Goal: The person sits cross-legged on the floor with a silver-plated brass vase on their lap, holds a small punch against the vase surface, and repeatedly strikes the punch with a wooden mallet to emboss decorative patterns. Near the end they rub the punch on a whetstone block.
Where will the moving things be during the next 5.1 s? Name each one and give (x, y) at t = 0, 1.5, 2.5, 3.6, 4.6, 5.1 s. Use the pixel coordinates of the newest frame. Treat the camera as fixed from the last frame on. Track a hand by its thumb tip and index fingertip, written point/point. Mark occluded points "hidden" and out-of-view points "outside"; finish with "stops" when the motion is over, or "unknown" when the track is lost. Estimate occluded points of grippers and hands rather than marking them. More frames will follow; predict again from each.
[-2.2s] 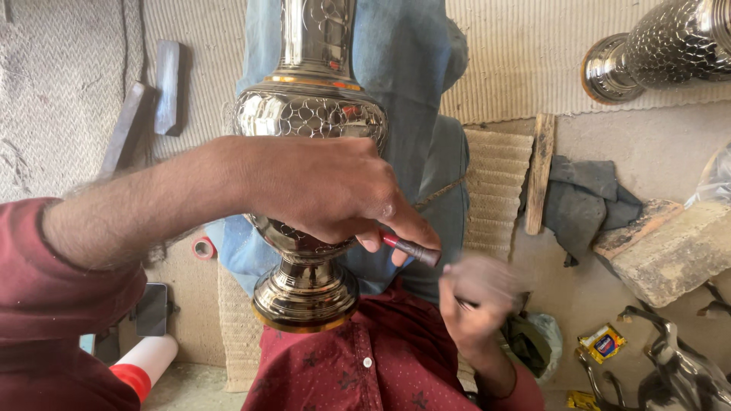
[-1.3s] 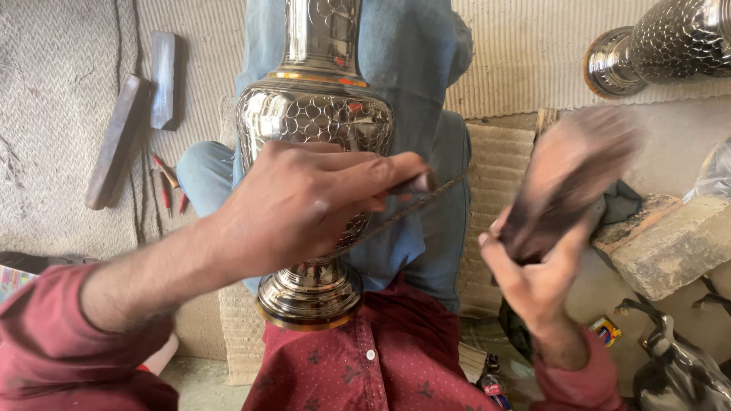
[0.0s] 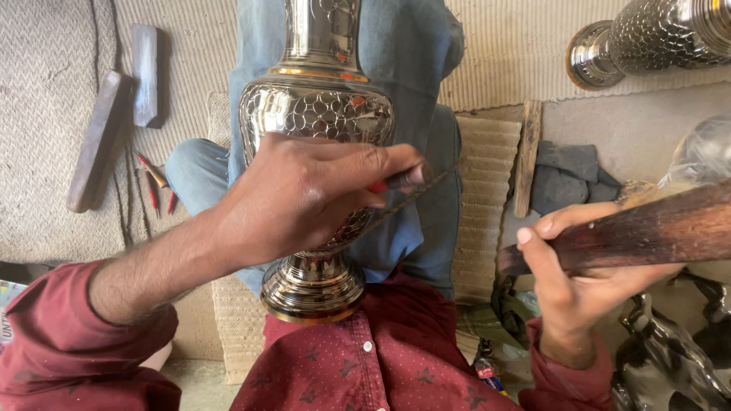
dark wooden mallet: (634, 234) (533, 220) (321, 163) (477, 101) (553, 264) (560, 190)
small metal punch with red band: (397, 180) (404, 199) hidden (334, 168) (413, 219) (406, 181)
left hand: (369, 191)/(415, 152) (381, 210)/(435, 189) (320, 207)/(290, 183) (340, 178)/(328, 153) (387, 228)/(450, 216) (368, 194)/(418, 162)
right hand: (532, 224)/(658, 200) (472, 248)/(530, 222) (543, 168)/(399, 114) (575, 174)/(497, 109) (468, 263)/(541, 253) (479, 232)/(538, 190)

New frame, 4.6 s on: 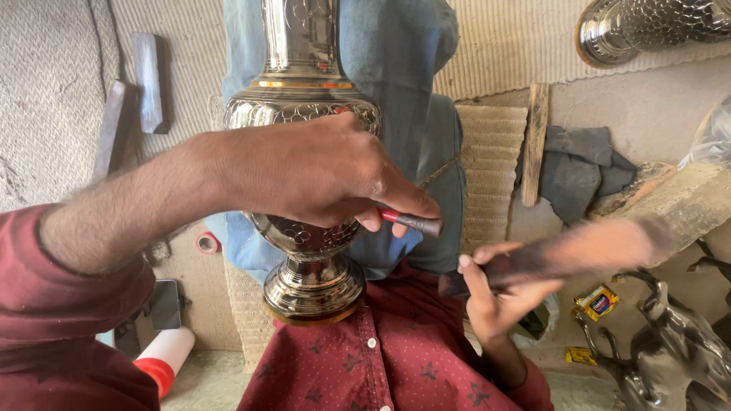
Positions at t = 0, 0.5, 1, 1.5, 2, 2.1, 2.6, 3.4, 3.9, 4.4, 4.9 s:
dark wooden mallet: (560, 256) (564, 181) (406, 150) (429, 66) (444, 133) (484, 116) (495, 200) (563, 231) (443, 134) (471, 123) (475, 219)
small metal punch with red band: (408, 220) (398, 183) (337, 179) (275, 175) (341, 170) (367, 160) (405, 199) (400, 202) (323, 159) (344, 156) (392, 202)
left hand: (382, 229)/(445, 216) (361, 197)/(407, 164) (327, 188)/(315, 173) (312, 182)/(256, 156) (345, 178)/(350, 132) (355, 178)/(368, 130) (368, 197)/(437, 182) (353, 201)/(424, 178) (331, 169)/(323, 128) (347, 166)/(350, 129) (358, 203)/(425, 178)
right hand: (472, 256)/(548, 245) (482, 225)/(540, 183) (531, 185)/(483, 97) (530, 147)/(469, 55) (531, 187)/(501, 99) (529, 193)/(547, 98) (476, 233)/(519, 192) (488, 223)/(516, 213) (528, 192)/(503, 114) (527, 185)/(543, 103) (473, 243)/(515, 216)

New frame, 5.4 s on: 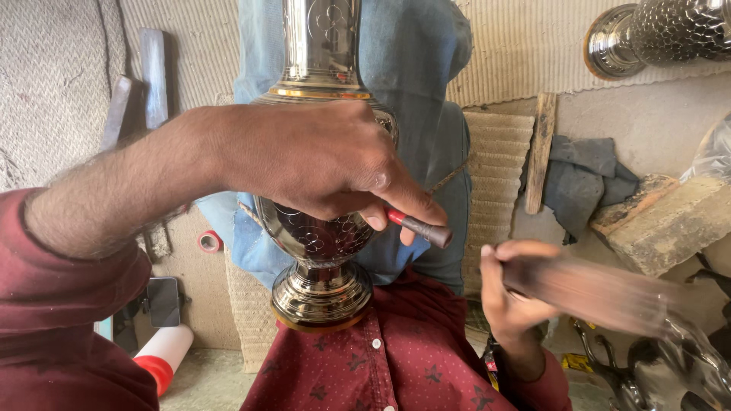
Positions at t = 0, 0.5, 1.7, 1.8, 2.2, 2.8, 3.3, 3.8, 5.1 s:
dark wooden mallet: (583, 292) (506, 170) (464, 140) (472, 106) (360, 81) (577, 92) (488, 151) (566, 205) (492, 206)
small metal punch with red band: (417, 226) (377, 163) (365, 169) (315, 150) (273, 186) (384, 147) (395, 162) (421, 196) (397, 138)
left hand: (384, 231)/(451, 227) (356, 174)/(387, 145) (358, 173)/(357, 155) (337, 164)/(311, 139) (323, 174)/(249, 160) (365, 164)/(385, 113) (378, 168)/(422, 127) (380, 210)/(445, 183) (381, 159)/(418, 124)
right hand: (492, 241)/(525, 242) (507, 213)/(555, 172) (535, 190)/(516, 105) (532, 183)/(538, 85) (565, 144)/(494, 65) (546, 165)/(607, 44) (530, 200)/(543, 146) (469, 236)/(515, 215) (467, 237)/(519, 195)

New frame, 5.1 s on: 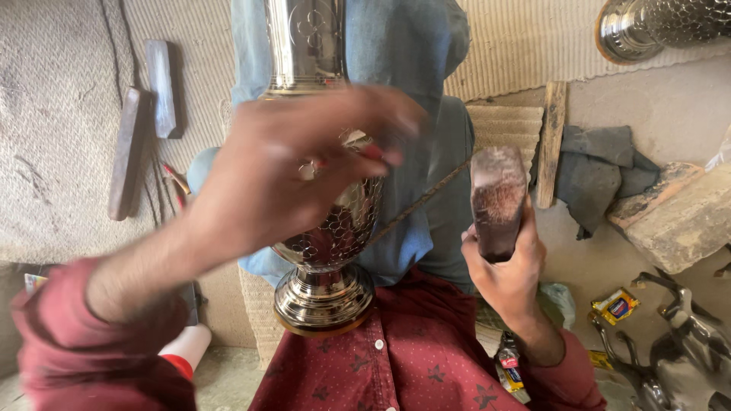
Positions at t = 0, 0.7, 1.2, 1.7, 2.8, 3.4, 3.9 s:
dark wooden mallet: (499, 202) (359, 153) (426, 143) (406, 135) (550, 162) (506, 105) (644, 111)
small metal punch with red band: (386, 143) hidden hidden hidden (421, 178) (359, 149) (342, 151)
left hand: (373, 163)/(406, 128) (311, 183)/(261, 161) (311, 186)/(255, 178) (324, 166)/(300, 154) (370, 187)/(432, 152) (352, 171)/(346, 134) (351, 169)/(331, 131)
right hand: (474, 235)/(527, 191) (570, 178)/(426, 131) (607, 155)/(503, 104) (601, 173)/(513, 95) (481, 210)/(527, 169) (530, 179)/(551, 90) (561, 172)/(659, 71)

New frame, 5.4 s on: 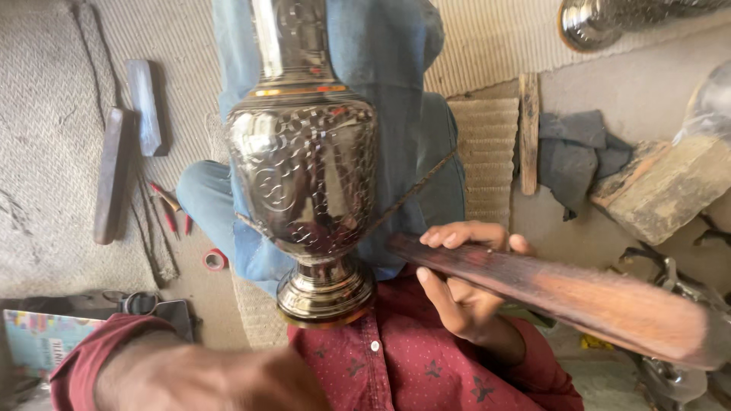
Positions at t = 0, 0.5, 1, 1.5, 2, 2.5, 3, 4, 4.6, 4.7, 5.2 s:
dark wooden mallet: (560, 295) (537, 195) (573, 231) (542, 235) (478, 259) (600, 319) (499, 214) (374, 98) (416, 95) (438, 101) (434, 106)
small metal punch with red band: hidden (332, 208) (406, 182) (408, 209) (405, 243) (409, 242) (409, 209) (321, 166) (302, 155) (331, 157) (367, 168)
left hand: outside (335, 233)/(344, 197) (378, 206)/(433, 162) (377, 227)/(444, 203) (376, 247)/(439, 256) (385, 243)/(449, 257) (368, 218)/(438, 193) (325, 186)/(311, 150) (326, 164)/(281, 122) (340, 167)/(319, 120) (351, 179)/(372, 148)
right hand: (426, 269)/(516, 232) (443, 260)/(490, 209) (477, 263)/(533, 233) (479, 248)/(518, 239) (462, 255)/(502, 261) (490, 254)/(583, 279) (490, 247)/(531, 225) (517, 152)/(432, 64) (519, 157)/(482, 57) (523, 156)/(516, 54) (535, 150)/(507, 75)

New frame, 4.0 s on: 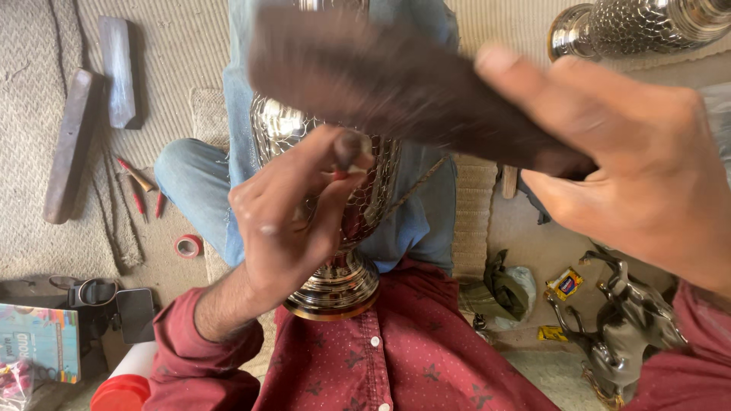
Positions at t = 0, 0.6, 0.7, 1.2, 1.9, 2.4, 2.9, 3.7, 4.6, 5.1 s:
dark wooden mallet: (411, 94) (449, 96) (466, 104) (460, 108) (316, 95) (343, 131) (458, 112) (501, 161) (602, 100) (414, 57)
small metal punch with red band: (345, 156) (326, 144) (353, 148) (391, 162) hidden hidden (347, 141) (405, 147) (407, 142) (328, 137)
left hand: (343, 176)/(340, 139) (347, 155)/(311, 107) (359, 159)/(349, 110) (370, 172)/(402, 143) (326, 181)/(269, 160) (315, 182)/(234, 165) (358, 156)/(348, 94) (387, 153)/(437, 128) (372, 154)/(421, 115) (333, 156)/(326, 120)
right hand: (533, 159)/(493, 69) (533, 164)/(532, 68) (534, 163)/(562, 69) (547, 158)/(544, 87) (573, 150)/(456, 83) (561, 150)/(457, 66) (565, 174)/(524, 81) (513, 207)/(546, 155) (527, 183)/(575, 125) (556, 124)/(455, 26)

